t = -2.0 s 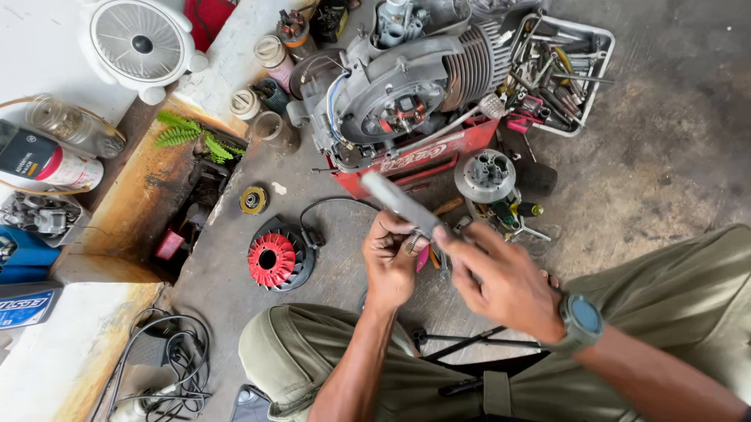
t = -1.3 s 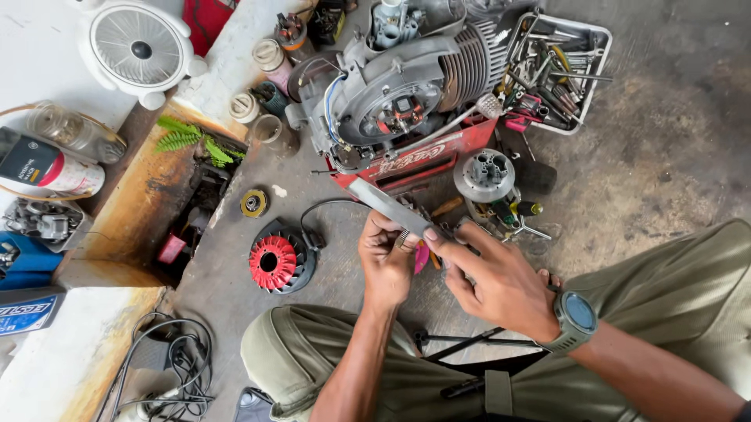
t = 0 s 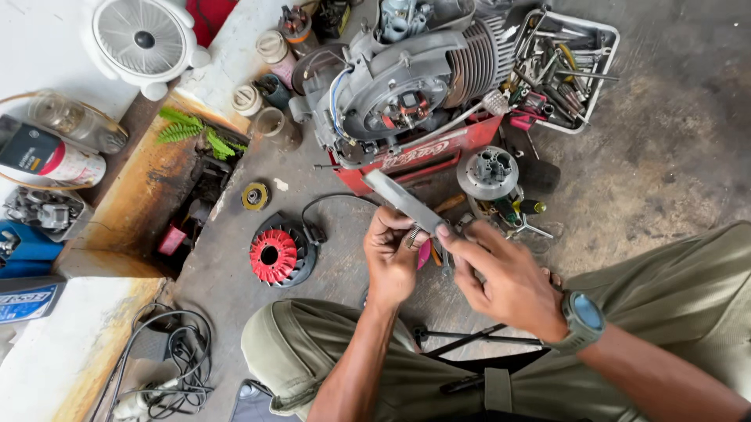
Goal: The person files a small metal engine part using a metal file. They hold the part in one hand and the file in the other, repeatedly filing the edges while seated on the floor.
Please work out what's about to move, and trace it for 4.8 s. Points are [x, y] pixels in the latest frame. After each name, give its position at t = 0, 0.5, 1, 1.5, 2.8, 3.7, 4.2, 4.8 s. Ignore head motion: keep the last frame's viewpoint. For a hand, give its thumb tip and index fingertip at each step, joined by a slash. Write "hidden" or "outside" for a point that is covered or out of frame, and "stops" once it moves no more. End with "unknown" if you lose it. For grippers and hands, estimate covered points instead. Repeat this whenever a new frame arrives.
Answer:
flat metal file with yellow and black handle: [427, 219] [430, 222] [426, 222] [427, 214] [429, 214] [429, 202] [428, 212] [428, 208]
right hand: [462, 258]/[439, 245] [461, 259]/[440, 248] [460, 263]/[436, 249] [461, 255]/[438, 244] [461, 257]/[440, 246] [461, 242]/[441, 233] [462, 251]/[437, 236] [456, 248]/[436, 237]

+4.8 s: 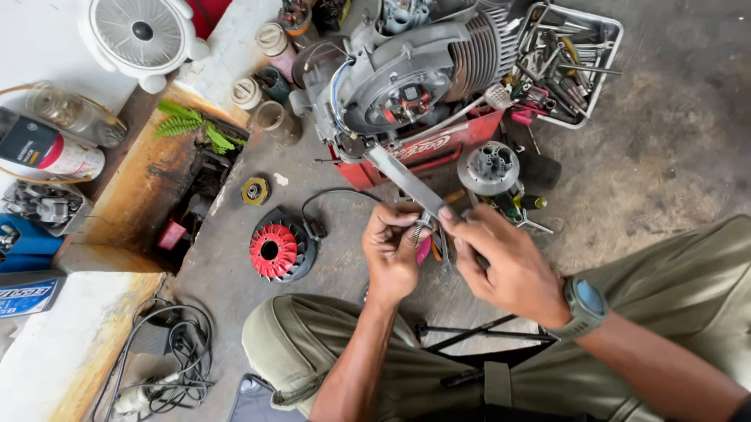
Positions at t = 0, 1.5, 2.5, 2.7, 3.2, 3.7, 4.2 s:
flat metal file with yellow and black handle: [431, 202] [429, 219] [420, 201] [423, 211] [424, 223] [422, 212] [422, 202]
small metal engine part with spring: [422, 223] [408, 226] [417, 222] [410, 222] [401, 225] [410, 227] [418, 222]
left hand: [424, 226]/[409, 224] [417, 220]/[399, 222] [419, 222]/[405, 219] [418, 220]/[403, 219] [409, 219]/[394, 221] [418, 224]/[403, 225] [421, 225]/[407, 224]
right hand: [458, 242]/[439, 230] [459, 261]/[439, 234] [449, 242]/[430, 230] [451, 251]/[430, 240] [452, 265]/[432, 235] [450, 257]/[431, 225] [452, 245]/[431, 232]

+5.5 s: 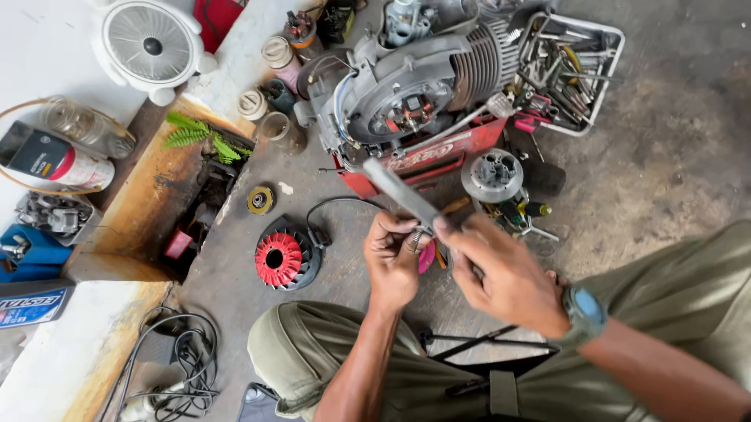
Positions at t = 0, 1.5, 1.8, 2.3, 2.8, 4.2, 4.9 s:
flat metal file with yellow and black handle: [426, 212] [427, 221] [426, 225] [428, 221] [426, 221] [471, 193] [479, 198]
small metal engine part with spring: [421, 231] [412, 233] [410, 234] [412, 233] [411, 232] [454, 258] [467, 255]
left hand: [428, 233]/[413, 232] [417, 229]/[402, 231] [415, 229]/[400, 231] [419, 230]/[403, 231] [416, 231]/[400, 230] [457, 258]/[442, 251] [459, 251]/[457, 251]
right hand: [461, 255]/[437, 239] [460, 265]/[435, 251] [459, 265]/[439, 257] [461, 266]/[437, 254] [458, 264]/[437, 255] [457, 264]/[475, 189] [492, 238]/[481, 194]

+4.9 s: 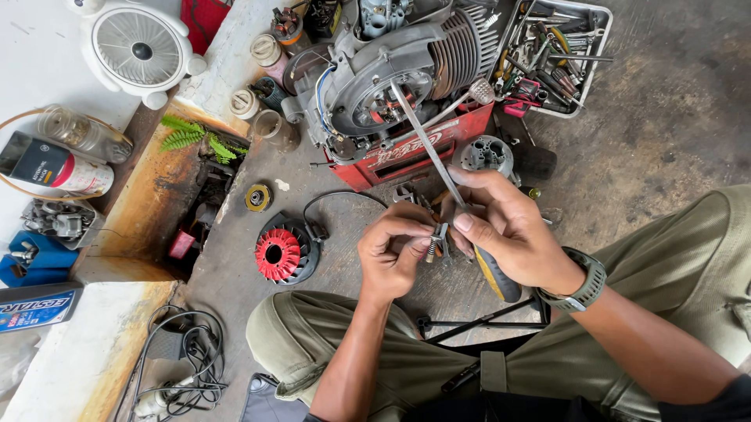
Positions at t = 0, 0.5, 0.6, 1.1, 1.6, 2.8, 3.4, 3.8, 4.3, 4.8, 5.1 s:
flat metal file with yellow and black handle: [448, 183] [449, 182] [447, 180] [454, 164] [462, 167] [456, 173] [455, 177] [457, 176] [457, 191] [467, 202] [468, 200]
small metal engine part with spring: [439, 238] [441, 237] [439, 238] [451, 229] [453, 232] [456, 246] [455, 242] [453, 241] [446, 266] [449, 256] [450, 249]
left hand: [431, 234]/[429, 234] [430, 230]/[416, 230] [431, 230]/[416, 226] [459, 254]/[446, 205] [454, 260]/[446, 215] [445, 268]/[448, 245] [448, 267]/[451, 226] [448, 264]/[427, 237] [426, 269]/[415, 258] [429, 278]/[422, 252] [430, 273]/[425, 245]
right hand: [462, 220]/[449, 179] [460, 214]/[448, 176] [448, 233]/[447, 176] [460, 218]/[459, 169] [463, 214]/[467, 171] [468, 227]/[464, 187] [468, 238]/[464, 182] [469, 225]/[460, 183] [477, 247]/[464, 196] [469, 243]/[464, 198] [468, 236]/[463, 192]

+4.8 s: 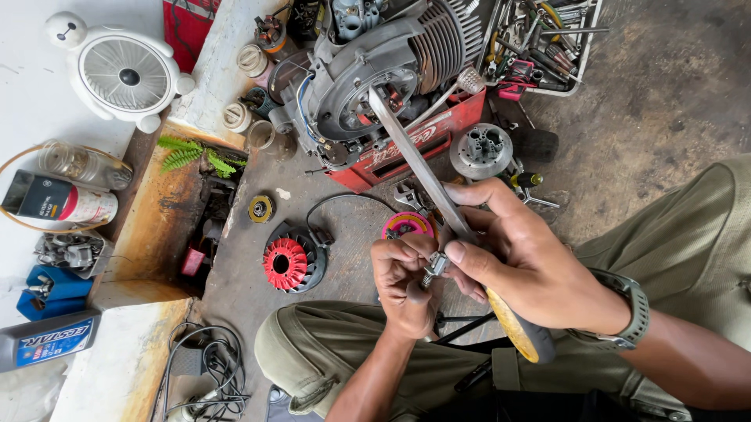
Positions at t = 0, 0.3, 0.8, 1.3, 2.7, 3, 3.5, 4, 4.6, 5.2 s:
flat metal file with yellow and black handle: [447, 209] [450, 206] [453, 201] [448, 156] [443, 175] [445, 171] [441, 187] [440, 194] [429, 223] [426, 231]
small metal engine part with spring: [435, 266] [437, 257] [436, 248] [422, 249] [424, 251] [419, 249] [430, 257] [435, 262] [440, 284] [440, 289]
left hand: [417, 290]/[410, 261] [418, 284]/[413, 254] [408, 271]/[410, 245] [392, 262]/[404, 253] [396, 267]/[400, 258] [396, 280]/[399, 249] [438, 293]/[419, 248] [434, 304]/[422, 260] [434, 312]/[430, 277] [430, 318]/[430, 284]
right hand: [453, 251]/[444, 206] [453, 243]/[444, 198] [459, 228]/[444, 181] [440, 245]/[436, 233] [441, 247]/[437, 237] [445, 248]/[437, 232] [446, 266]/[430, 237] [449, 269]/[436, 247] [457, 285]/[448, 273] [456, 291]/[445, 281]

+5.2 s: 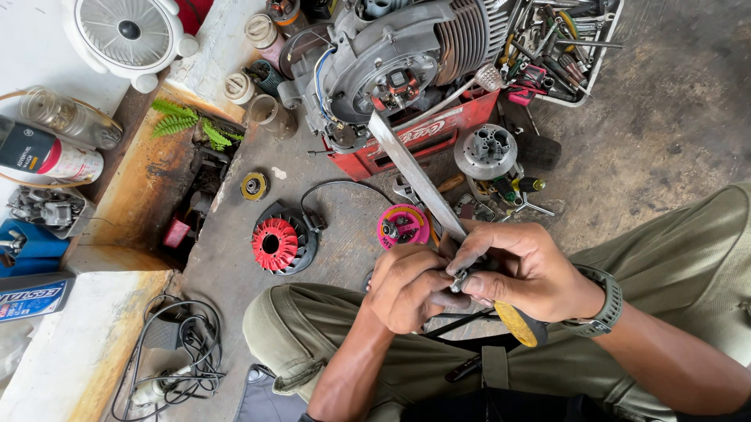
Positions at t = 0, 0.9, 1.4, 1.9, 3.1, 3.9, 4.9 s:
flat metal file with yellow and black handle: [447, 219] [460, 196] [462, 196] [470, 188] [481, 177] [481, 174] [459, 191]
small metal engine part with spring: [459, 279] [452, 259] [450, 259] [449, 259] [447, 243] [452, 244] [452, 248]
left hand: [452, 306]/[451, 272] [445, 291]/[444, 255] [442, 292]/[441, 256] [450, 293]/[437, 254] [419, 272]/[444, 243] [418, 269]/[423, 229] [448, 277]/[433, 245]
right hand: [472, 283]/[461, 272] [460, 270]/[450, 251] [457, 268]/[452, 247] [454, 263]/[455, 243] [451, 250]/[461, 231] [455, 253]/[464, 232] [468, 250]/[446, 233]

